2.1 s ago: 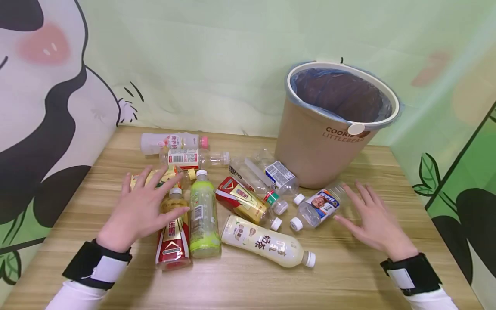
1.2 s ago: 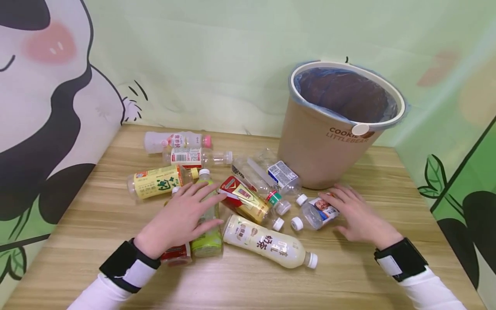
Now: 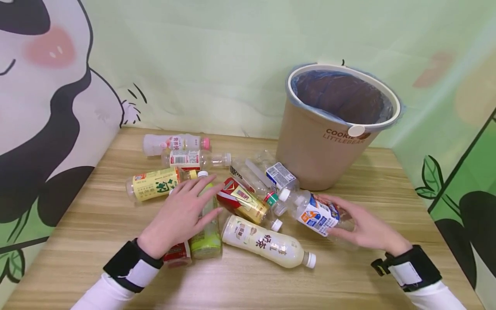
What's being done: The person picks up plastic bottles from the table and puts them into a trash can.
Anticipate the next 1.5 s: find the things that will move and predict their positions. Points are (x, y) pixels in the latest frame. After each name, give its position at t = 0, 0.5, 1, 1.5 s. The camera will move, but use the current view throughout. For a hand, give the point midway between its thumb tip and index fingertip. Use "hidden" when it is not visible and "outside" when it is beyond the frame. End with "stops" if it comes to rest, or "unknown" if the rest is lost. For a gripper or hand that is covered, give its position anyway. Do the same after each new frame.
clear water bottle with blue and orange picture label: (318, 214) (301, 196) (301, 152) (323, 80)
right hand: (315, 209) (301, 186) (305, 145) (329, 80)

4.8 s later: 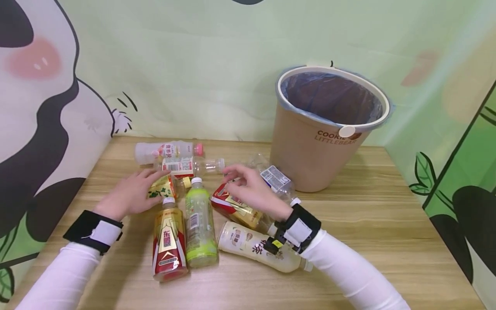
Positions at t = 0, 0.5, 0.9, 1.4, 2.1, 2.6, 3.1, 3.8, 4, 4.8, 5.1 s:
yellow-label bottle with yellow cap: (153, 189) (155, 189) (154, 189) (157, 184) (201, 173) (213, 170) (223, 172) (234, 175) (236, 176) (255, 157) (262, 134)
left hand: (171, 182) (171, 185) (170, 184) (171, 178) (206, 164) (211, 155) (215, 159) (221, 163) (218, 165) (216, 169) (215, 167)
right hand: (223, 179) (223, 182) (227, 182) (231, 181) (243, 171) (244, 167) (237, 165) (238, 165) (239, 166) (253, 150) (260, 129)

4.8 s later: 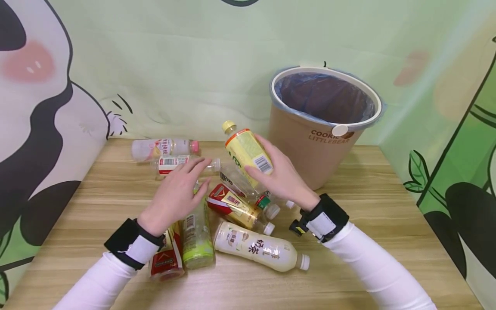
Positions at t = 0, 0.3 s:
yellow-label bottle with yellow cap: (250, 157) (256, 134)
right hand: (247, 151) (254, 129)

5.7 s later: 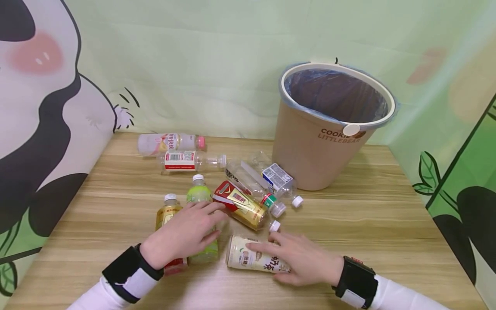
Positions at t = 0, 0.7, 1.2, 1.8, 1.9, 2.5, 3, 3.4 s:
cream milk tea bottle: (269, 258) (269, 234) (274, 207) (271, 195) (269, 191) (268, 154) (284, 104) (331, 64)
left hand: (223, 221) (221, 208) (222, 199) (224, 197) (225, 196) (229, 189) stops
right hand: (257, 253) (260, 227) (266, 196) (270, 180) (269, 178) (269, 145) (285, 99) (326, 62)

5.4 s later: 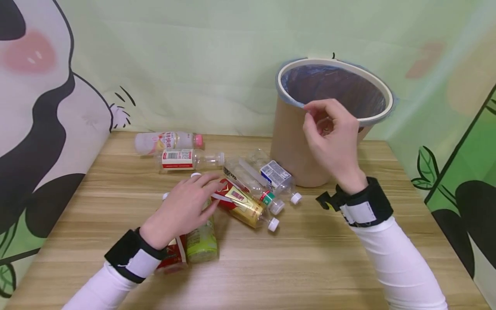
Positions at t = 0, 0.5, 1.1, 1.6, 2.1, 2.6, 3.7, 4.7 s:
red and gold drink bottle: (171, 235) (171, 235) (171, 235) (171, 235) (172, 233) (170, 225) (167, 213) (189, 183)
left hand: (221, 190) (214, 191) (201, 197) (183, 206) (177, 216) (174, 208) (170, 207) (191, 178)
right hand: (300, 116) (261, 164) (241, 185) (227, 191) (223, 194) (224, 195) (228, 195) (237, 189)

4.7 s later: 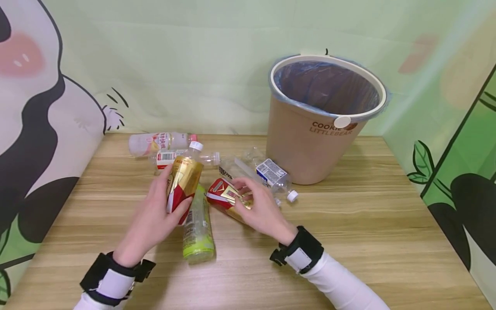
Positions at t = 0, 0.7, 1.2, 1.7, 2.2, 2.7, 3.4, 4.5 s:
red and gold drink bottle: (183, 184) (223, 173) (234, 170) (242, 172) (249, 176) (260, 152) (309, 60) hidden
left hand: (185, 179) (219, 170) (229, 167) (234, 172) (231, 175) (221, 171) (218, 172) (217, 173)
right hand: (232, 189) (242, 169) (248, 162) (246, 164) (249, 166) (258, 149) (304, 63) (332, 70)

